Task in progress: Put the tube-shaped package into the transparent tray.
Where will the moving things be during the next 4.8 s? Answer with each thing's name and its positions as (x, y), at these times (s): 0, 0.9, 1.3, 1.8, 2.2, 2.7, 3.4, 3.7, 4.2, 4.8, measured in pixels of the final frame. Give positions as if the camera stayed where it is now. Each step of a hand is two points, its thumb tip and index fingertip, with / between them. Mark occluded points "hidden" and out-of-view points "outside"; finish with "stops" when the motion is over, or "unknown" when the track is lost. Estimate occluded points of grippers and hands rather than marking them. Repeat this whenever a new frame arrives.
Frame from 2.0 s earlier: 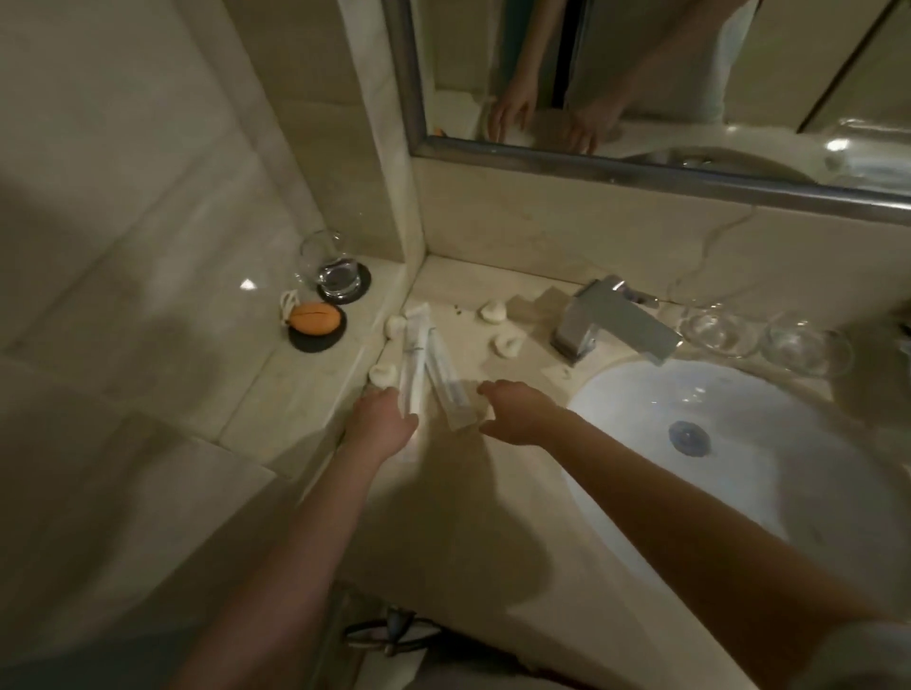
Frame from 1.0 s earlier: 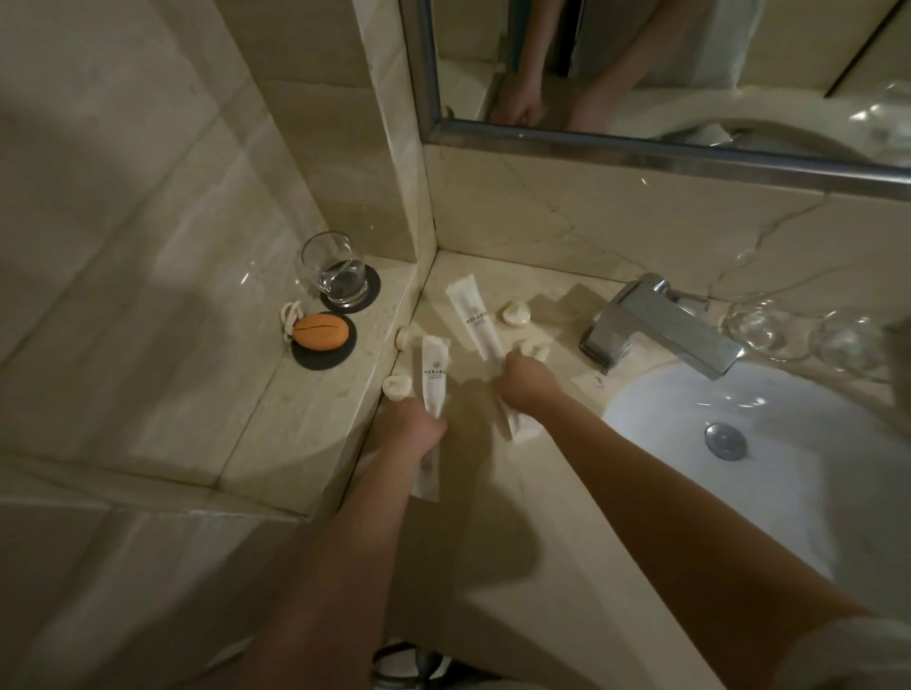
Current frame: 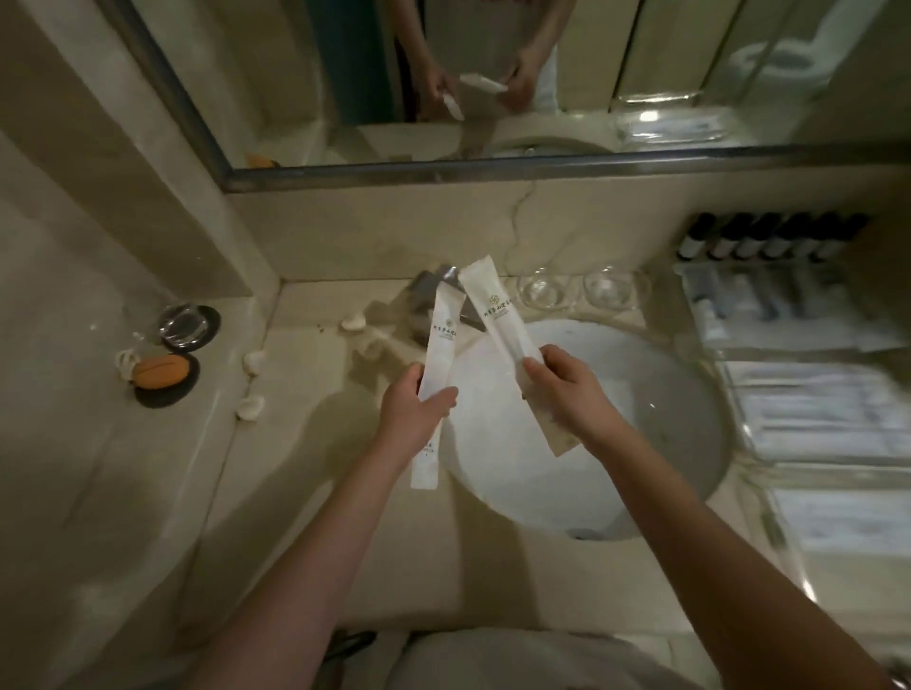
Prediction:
long white sachet package: (437, 384) (792, 474) (806, 482) (846, 489) outside outside (905, 610) (900, 604) (891, 598) (889, 599)
long white sachet package: (518, 354) outside (903, 569) (888, 578) stops
left hand: (453, 390)/(446, 381) (807, 495)/(791, 474) (823, 501)/(808, 480) (869, 509)/(853, 486) outside (875, 598)/(874, 562) (857, 594)/(873, 568) (841, 587)/(854, 573) (838, 573)/(845, 547) (850, 585)/(855, 563)
right hand: (526, 361)/(532, 382) outside (904, 573)/outside outside outside outside outside outside outside outside

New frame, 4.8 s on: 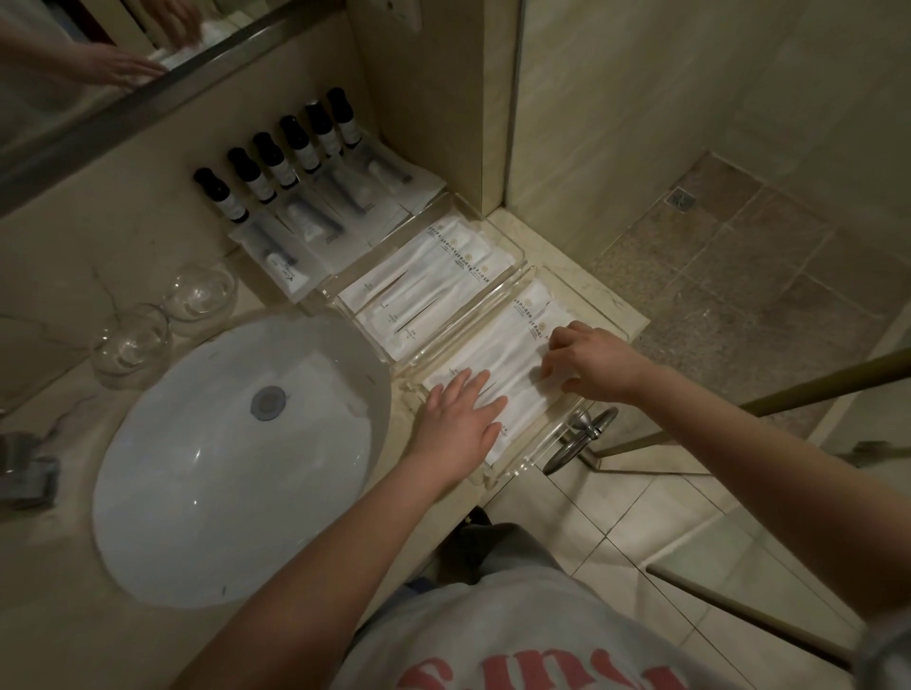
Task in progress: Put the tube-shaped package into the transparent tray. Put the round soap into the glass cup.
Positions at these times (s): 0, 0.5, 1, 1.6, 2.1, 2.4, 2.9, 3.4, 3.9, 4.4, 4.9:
small round white soap: hidden hidden hidden hidden outside outside outside outside outside (111, 407) (125, 333)
small round white soap: outside outside outside outside outside outside outside outside outside (204, 331) (201, 273)
left hand: (496, 419)/(501, 391) (479, 419)/(501, 388) (482, 422)/(502, 385) (465, 401)/(473, 366) (189, 478)/(176, 446) (29, 610)/(7, 581) outside outside outside (123, 418)/(106, 390) (136, 338)/(118, 322)
right hand: (566, 390)/(546, 372) (567, 366)/(549, 343) (566, 372)/(557, 345) (528, 352)/(517, 308) (261, 441)/(243, 395) (85, 551)/(73, 515) outside outside outside (201, 356)/(179, 329) (196, 289)/(186, 261)

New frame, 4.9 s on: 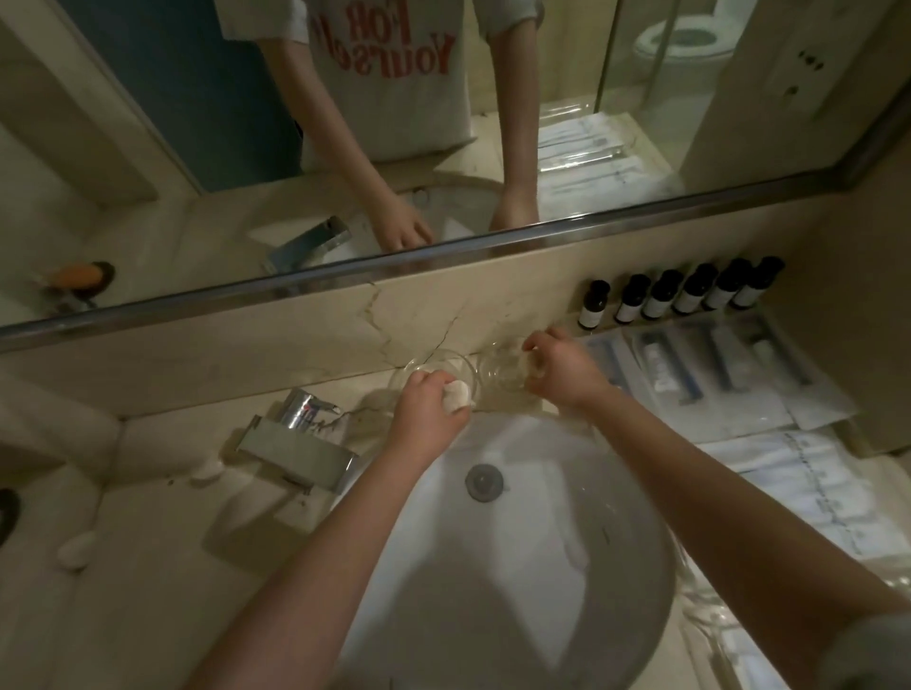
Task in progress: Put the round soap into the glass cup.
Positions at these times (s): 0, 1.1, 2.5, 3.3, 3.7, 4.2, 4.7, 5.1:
small round white soap: (455, 396) (442, 377) (463, 349) (488, 367) (500, 369) stops
left hand: (465, 408)/(453, 381) (455, 388)/(445, 364) (471, 361)/(458, 334) (493, 379)/(489, 349) (506, 378)/(500, 360) (503, 375)/(493, 344) (418, 408)/(403, 379) (228, 540)/(217, 510)
right hand: (526, 382)/(526, 349) (511, 360)/(496, 346) (484, 347)/(476, 366) (534, 348)/(532, 330) (524, 374)/(517, 345) (523, 373)/(520, 342) (484, 400)/(480, 364) (301, 523)/(301, 482)

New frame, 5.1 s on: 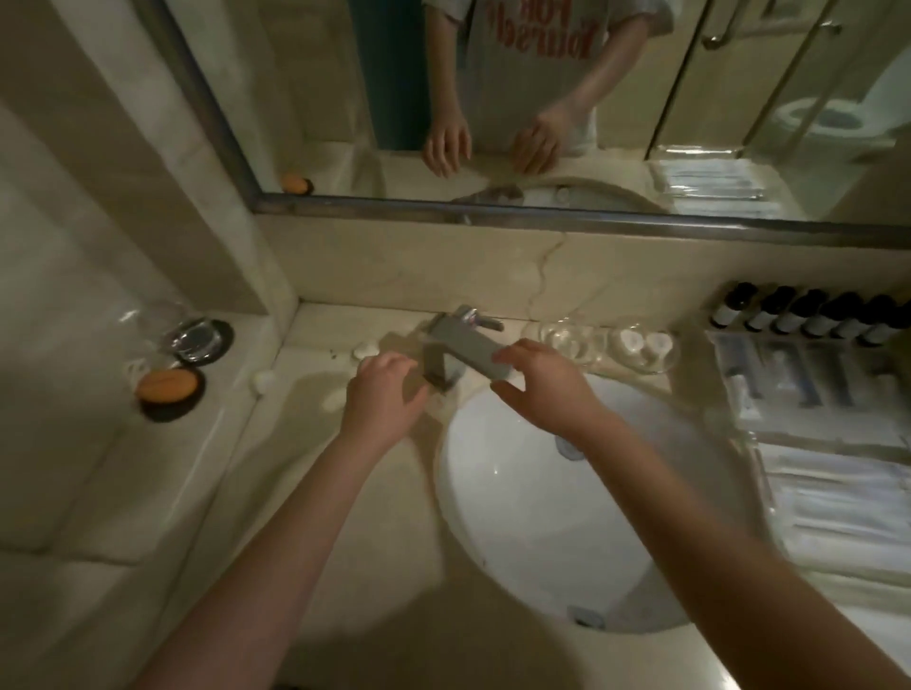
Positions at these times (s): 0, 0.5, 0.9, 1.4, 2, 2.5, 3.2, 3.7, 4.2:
small round white soap: (265, 381) (278, 374) (289, 369) (304, 361) (482, 337) (560, 326) (557, 338) stops
small round white soap: (366, 350) (362, 348) (359, 347) (371, 344) (564, 365) (600, 332) (583, 343) stops
left hand: (423, 387)/(413, 367) (267, 384)/(261, 360) (254, 376)/(264, 366) (310, 370)/(295, 350) (493, 352)/(481, 326) (569, 336)/(557, 317) (560, 341)/(557, 325) stops
right hand: (493, 384)/(492, 358) (356, 374)/(358, 343) (362, 346)/(361, 344) (357, 360)/(353, 338) (563, 383)/(556, 345) (599, 344)/(584, 315) (579, 360)/(591, 343) (574, 367)/(589, 344) (576, 349)/(584, 322)

